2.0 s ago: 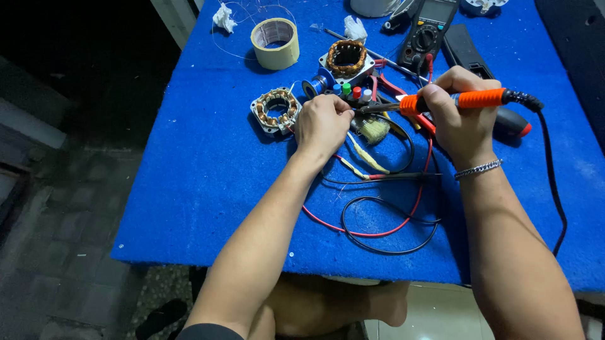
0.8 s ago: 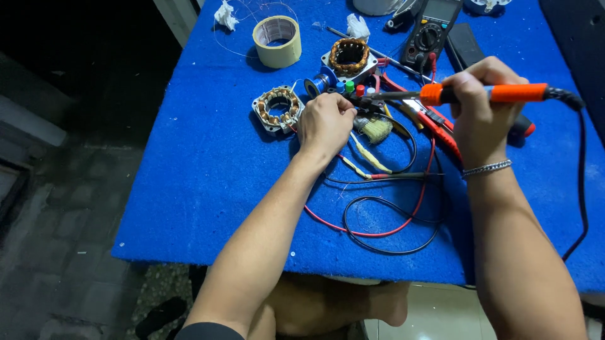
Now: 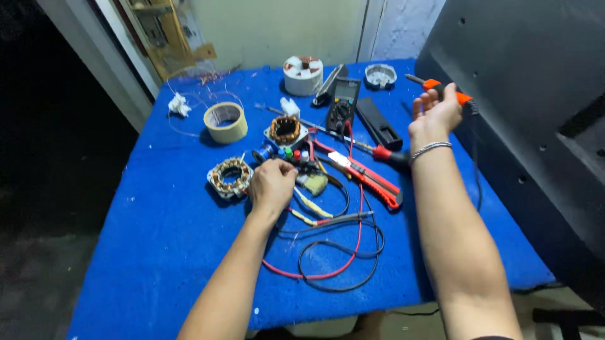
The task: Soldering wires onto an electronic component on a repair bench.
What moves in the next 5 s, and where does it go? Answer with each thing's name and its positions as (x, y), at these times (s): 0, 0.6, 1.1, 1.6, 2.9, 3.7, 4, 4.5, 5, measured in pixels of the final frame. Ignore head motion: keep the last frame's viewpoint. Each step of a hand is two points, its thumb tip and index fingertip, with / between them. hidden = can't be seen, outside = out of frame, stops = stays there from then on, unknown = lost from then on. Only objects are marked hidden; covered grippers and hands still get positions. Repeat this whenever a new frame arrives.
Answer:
orange soldering iron: (439, 89) (393, 96) (389, 107) stops
switch block with coloured push buttons: (295, 159) (295, 159) (295, 159) (296, 160) (281, 152) (272, 151) (269, 151) (273, 177) (272, 162)
red utility knife: (372, 181) (372, 181) (372, 181) (372, 181) hidden (350, 155) (369, 167) (360, 174) (361, 175)
left hand: (296, 170)/(291, 170) (295, 170)/(290, 170) (293, 174)/(290, 174) (296, 172)/(292, 172) (293, 152)/(289, 146) (272, 148)/(276, 153) (272, 149)/(281, 150) (301, 172)/(292, 149) (246, 156)/(239, 156)
right hand: (453, 83)/(437, 90) (409, 96)/(393, 96) (336, 131)/(333, 134) (311, 166)/(315, 161) (326, 145)/(323, 137) (343, 137)/(349, 130) (384, 121)/(378, 110) (351, 136)/(352, 131) (342, 142)/(348, 132)

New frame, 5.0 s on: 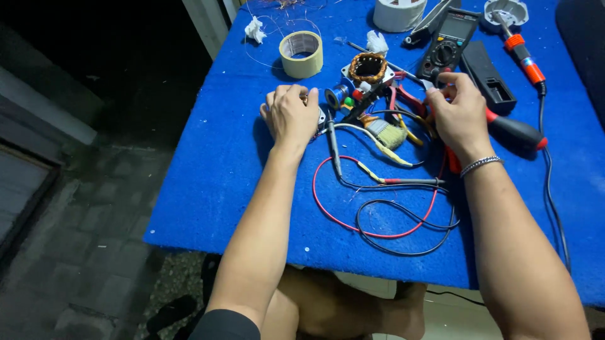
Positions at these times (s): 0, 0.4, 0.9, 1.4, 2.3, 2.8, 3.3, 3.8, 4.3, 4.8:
orange soldering iron: (518, 49) (518, 49) (518, 49) (518, 49) (518, 49) (518, 49) (518, 49) (518, 49) (518, 49) (532, 38)
red utility knife: (446, 132) (443, 132) (446, 132) (431, 106) (446, 139) stops
thin copper wire: hidden hidden (327, 68) (365, 83) (378, 91) (381, 100) (378, 90) hidden hidden hidden
left hand: (315, 91)/(307, 90) (319, 91)/(308, 88) (322, 68)/(323, 71) (357, 86)/(360, 82) (369, 95)/(367, 91) (376, 102)/(373, 95) (370, 96)/(366, 96) (346, 89)/(342, 87) (341, 87)/(338, 85) (347, 93)/(345, 91)
right hand: (430, 89)/(441, 77) (427, 91)/(438, 76) (428, 92)/(440, 78) (413, 95)/(422, 83) (384, 103)/(387, 85) (385, 103)/(390, 100) (393, 91)/(402, 88) (582, 69)/(527, 64) (602, 46)/(532, 48) (593, 49)/(565, 56)

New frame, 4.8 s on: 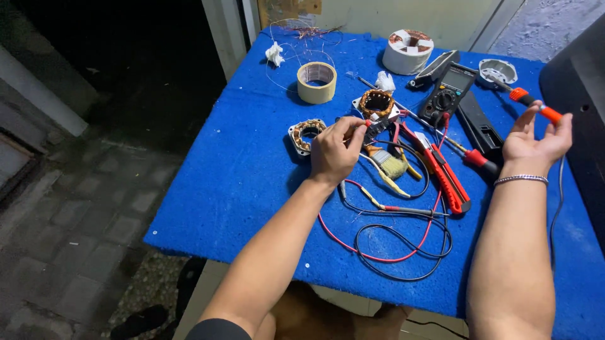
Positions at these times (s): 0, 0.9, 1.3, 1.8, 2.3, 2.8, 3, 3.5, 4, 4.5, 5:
orange soldering iron: (527, 100) (584, 113) (558, 122) (479, 137) (471, 135) (475, 135) (473, 136) (477, 132) (458, 146) (445, 150) (446, 148)
left hand: (362, 125)/(361, 123) (354, 113)/(353, 111) (353, 118)/(353, 116) (365, 130)/(362, 130) (369, 134)/(365, 135) (367, 134)/(362, 136) (368, 135)/(364, 137) (359, 140)/(356, 142) (357, 145)/(355, 146) stops
right hand: (574, 115)/(549, 117) (603, 122)/(586, 126) (579, 122)/(560, 117) (502, 130)/(483, 125) (495, 127)/(473, 127) (497, 127)/(474, 127) (496, 127)/(472, 128) (502, 126)/(474, 125) (474, 131)/(463, 136) (455, 136)/(448, 141) (456, 136)/(448, 140)

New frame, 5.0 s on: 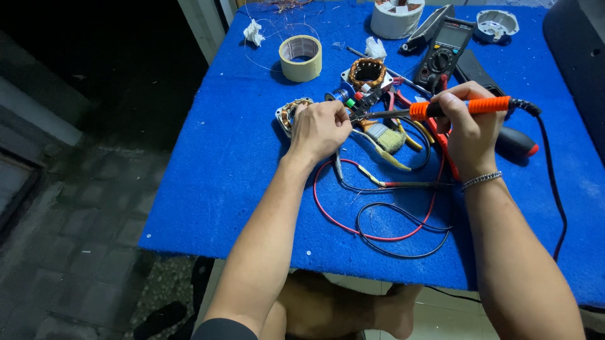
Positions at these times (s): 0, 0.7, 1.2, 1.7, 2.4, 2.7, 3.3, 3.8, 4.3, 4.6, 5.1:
orange soldering iron: (432, 110) (541, 75) (545, 53) (513, 50) (514, 63) stops
red utility knife: (443, 144) (443, 144) (443, 144) (443, 144) (443, 144) (446, 140) (432, 101) (390, 95) (387, 95) stops
thin copper wire: hidden (327, 76) hidden hidden (331, 80) (331, 77) (350, 82) (358, 83) stops
left hand: (345, 120)/(343, 121) (319, 77)/(319, 77) (334, 86)/(332, 88) (323, 81)/(322, 82) (325, 84)/(327, 85) (321, 79)/(329, 79) (343, 85)/(346, 85) (350, 86)/(351, 82) stops
right hand: (446, 98)/(438, 103) (575, 73)/(548, 78) (585, 60)/(539, 51) (548, 54)/(509, 47) (392, 138)/(390, 135) (443, 103)/(440, 97) (421, 112)/(437, 102) (380, 104)/(386, 84) stops

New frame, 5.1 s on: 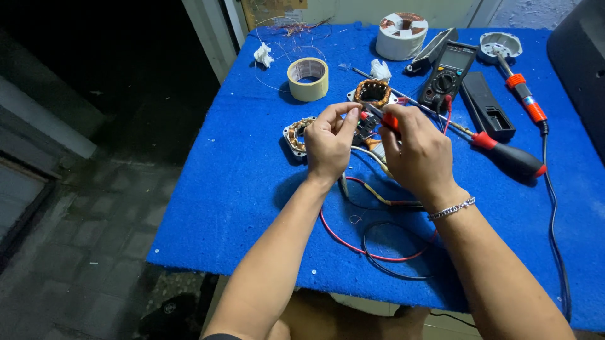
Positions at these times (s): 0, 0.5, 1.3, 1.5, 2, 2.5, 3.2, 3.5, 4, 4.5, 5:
red utility knife: (391, 121) (407, 126) (404, 129) (404, 129) (404, 131) (402, 131) (404, 134) (399, 136) (392, 141) (389, 142) (392, 138)
right hand: (383, 126)/(390, 109) (384, 127)/(375, 105) (373, 134)/(364, 101) (379, 132)/(365, 100) (376, 125)/(373, 99) (377, 126)/(373, 103) (369, 132)/(368, 100) (374, 131)/(384, 92) (369, 138)/(368, 107) stops

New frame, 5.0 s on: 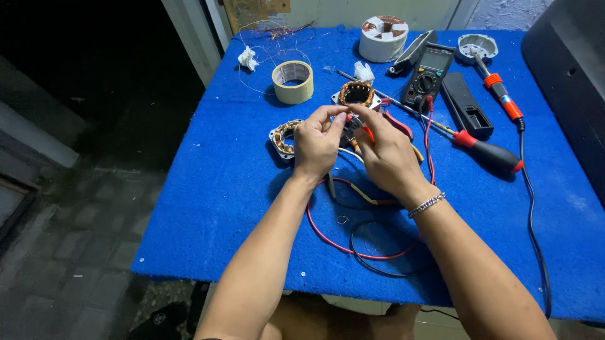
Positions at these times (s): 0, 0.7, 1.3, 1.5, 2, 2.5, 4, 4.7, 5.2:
red utility knife: (373, 137) (430, 119) (448, 166) stops
thin copper wire: (348, 110) (350, 112) (352, 116) (353, 114) (354, 116) (357, 117) (358, 120) (348, 114) (343, 113)
left hand: (343, 114)/(347, 111) (343, 115)/(346, 113) (349, 121)/(351, 123) (349, 119)/(350, 122) (349, 120)/(351, 122) (350, 120)/(351, 123) (350, 121)/(349, 123) (339, 115)/(336, 118) (338, 114)/(332, 120)
right hand: (355, 137)/(353, 106) (424, 119)/(433, 102) (364, 137)/(354, 115) (365, 136)/(355, 114) (364, 134)/(357, 116) (362, 132)/(363, 120) (363, 126)/(368, 123) (372, 120)/(375, 117) (406, 98)/(406, 95)

